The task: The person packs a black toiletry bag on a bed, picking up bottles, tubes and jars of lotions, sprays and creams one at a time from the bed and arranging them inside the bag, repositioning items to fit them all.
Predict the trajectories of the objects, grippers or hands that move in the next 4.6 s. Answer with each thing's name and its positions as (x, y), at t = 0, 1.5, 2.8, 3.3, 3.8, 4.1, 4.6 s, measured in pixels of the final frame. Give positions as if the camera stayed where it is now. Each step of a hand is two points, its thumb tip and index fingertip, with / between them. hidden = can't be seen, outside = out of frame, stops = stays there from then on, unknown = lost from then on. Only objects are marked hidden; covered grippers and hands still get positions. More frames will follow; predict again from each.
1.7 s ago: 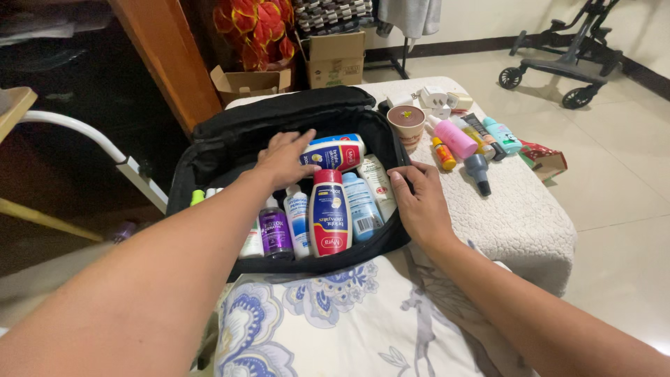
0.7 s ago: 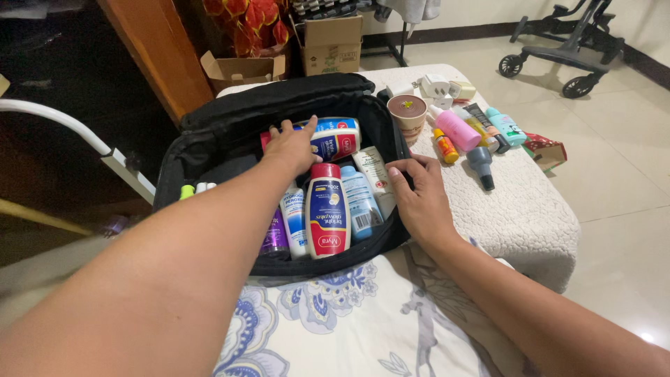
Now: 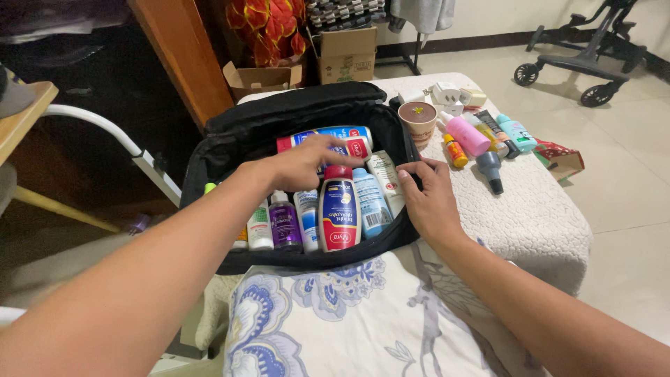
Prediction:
Myra lotion bottle with red cap: (339, 209) (345, 158) (329, 159) (341, 159) (331, 167) stops
left hand: (335, 191)/(362, 165) (341, 173)/(346, 136) (348, 172)/(374, 144) (356, 164)/(364, 137) (389, 200)/(372, 166) (392, 202)/(370, 169) (393, 209)/(373, 173)
right hand: (402, 174)/(402, 170) (403, 177)/(403, 170) (404, 178)/(404, 172) (406, 179)/(404, 173) (413, 173)/(406, 168) (416, 173)/(407, 166) (434, 180)/(423, 161)

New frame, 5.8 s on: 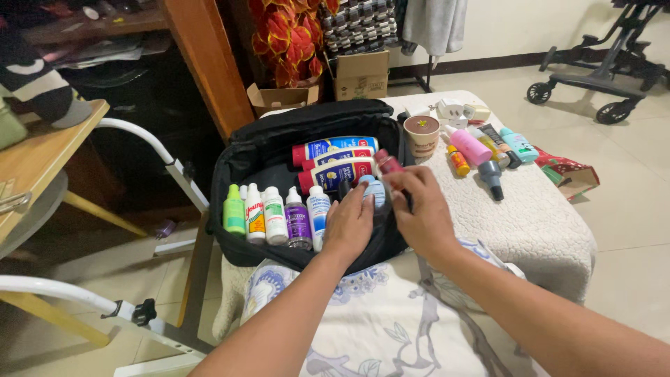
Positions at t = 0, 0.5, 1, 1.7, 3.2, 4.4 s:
small red bottle: (392, 170) (446, 173) stops
beige jar with brown lid: (422, 135) (422, 135) (418, 131) (426, 122) (259, 167) (248, 159)
left hand: (370, 200)/(366, 185) (380, 214)/(376, 187) (373, 208)/(377, 192) (374, 208)/(379, 191) (269, 180)/(253, 149) (278, 175)/(274, 137)
right hand: (397, 196)/(389, 180) (432, 194)/(437, 185) (413, 141)/(423, 108) (416, 139)/(426, 116) (377, 198)/(383, 164) (382, 196)/(388, 170)

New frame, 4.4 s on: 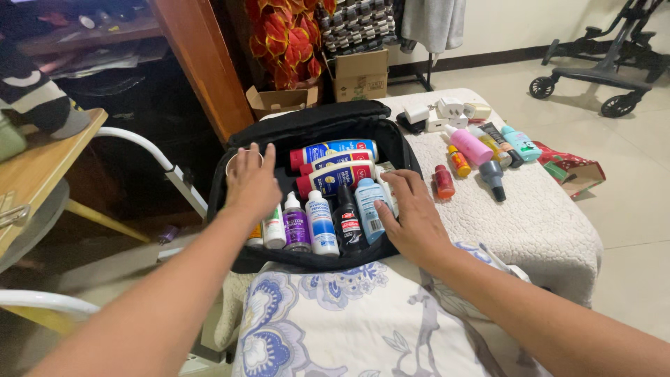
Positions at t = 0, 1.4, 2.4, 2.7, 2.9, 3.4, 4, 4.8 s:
pink spray bottle: (470, 146) (469, 140) (399, 175) (384, 209) (377, 215) (364, 218) (357, 217) (299, 225)
left hand: (275, 183)/(269, 144) (364, 231)/(364, 203) (377, 222)/(367, 201) (368, 215)/(370, 199) (361, 214)/(365, 199) (352, 209)/(357, 206) (357, 207)/(363, 204) (305, 203)/(302, 185)
right hand: (379, 203)/(385, 177) (468, 156)/(489, 137) (428, 184)/(401, 192) (412, 212)/(389, 224) (405, 213)/(384, 227) (395, 211)/(370, 227) (385, 217)/(372, 231) (386, 219)/(371, 222)

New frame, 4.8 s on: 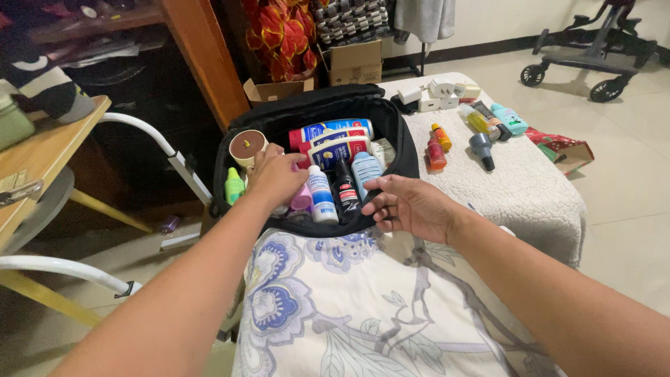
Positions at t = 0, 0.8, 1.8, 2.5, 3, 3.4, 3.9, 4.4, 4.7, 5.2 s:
teal bottle with panda label: (509, 119) (509, 119) (509, 119) (509, 119) (509, 119) (508, 109) (508, 113) (515, 120) (530, 140) (461, 116)
left hand: (305, 175)/(301, 160) (323, 180)/(306, 158) (312, 162)/(304, 143) (406, 212)/(391, 169) (410, 168)/(394, 177) (396, 159)/(387, 175) (395, 163)/(385, 175) (387, 164)/(385, 174) (389, 173)/(390, 176) (394, 152)/(381, 150)
right hand: (382, 182)/(368, 187) (382, 182)/(369, 187) (385, 180)/(371, 186) (478, 127)/(483, 125) (517, 140)/(526, 132) (502, 130)/(506, 120) (506, 131)/(496, 123) (512, 138)/(504, 131) (526, 147)/(518, 143) (460, 130)/(454, 126)

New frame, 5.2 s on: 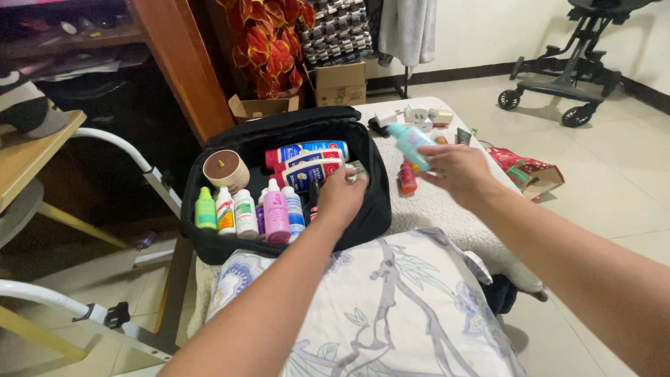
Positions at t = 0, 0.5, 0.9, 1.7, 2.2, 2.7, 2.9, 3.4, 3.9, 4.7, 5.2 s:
teal bottle with panda label: (414, 146) (320, 186) (309, 223) (306, 212) stops
amber spray bottle with white top: (440, 140) (440, 140) (440, 140) (443, 147) (439, 136) (372, 156) (369, 164) (367, 166) (330, 198) hidden hidden
left hand: (366, 174)/(355, 171) (316, 170)/(318, 147) (306, 203)/(311, 185) (328, 205)/(318, 189) (327, 205)/(317, 187) (356, 154)/(362, 164) (358, 144)/(363, 158) (362, 145)/(358, 157) (338, 183)/(321, 171) (350, 205)/(341, 182) (352, 183)/(340, 162)
right hand: (428, 155)/(423, 151) (359, 190)/(351, 172) (407, 184)/(399, 172) (435, 159)/(439, 156) (447, 147)/(441, 134) (389, 181)/(405, 158) (378, 200)/(388, 180) (373, 206)/(384, 187) (389, 204)/(388, 188) (408, 187)/(410, 174) (464, 164)/(470, 156)

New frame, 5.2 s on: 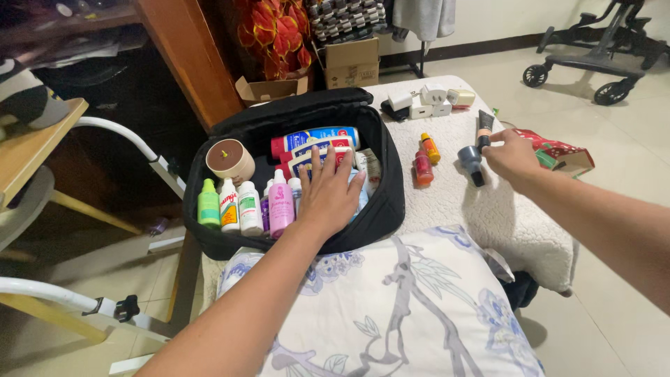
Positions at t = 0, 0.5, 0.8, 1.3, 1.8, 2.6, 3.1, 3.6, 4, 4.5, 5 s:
black and peach makeup tube: (484, 129) (480, 122) (495, 108) (413, 124) (379, 164) (260, 182) (259, 205) (262, 201) (266, 205) (235, 181) (256, 204)
left hand: (361, 175)/(348, 151) (378, 165)/(365, 143) (378, 163)/(364, 142) (382, 142)/(380, 139) (380, 158)/(381, 157) (267, 189)/(253, 183) (270, 213)/(258, 191) (269, 219)/(260, 189) (268, 178)/(247, 158) (225, 144)/(218, 144) (261, 215)/(250, 214)
right hand: (486, 150)/(493, 140) (474, 138)/(473, 143) (503, 126)/(509, 124) (431, 146)/(412, 148) (398, 186)/(393, 187) (397, 191)/(390, 186) stops

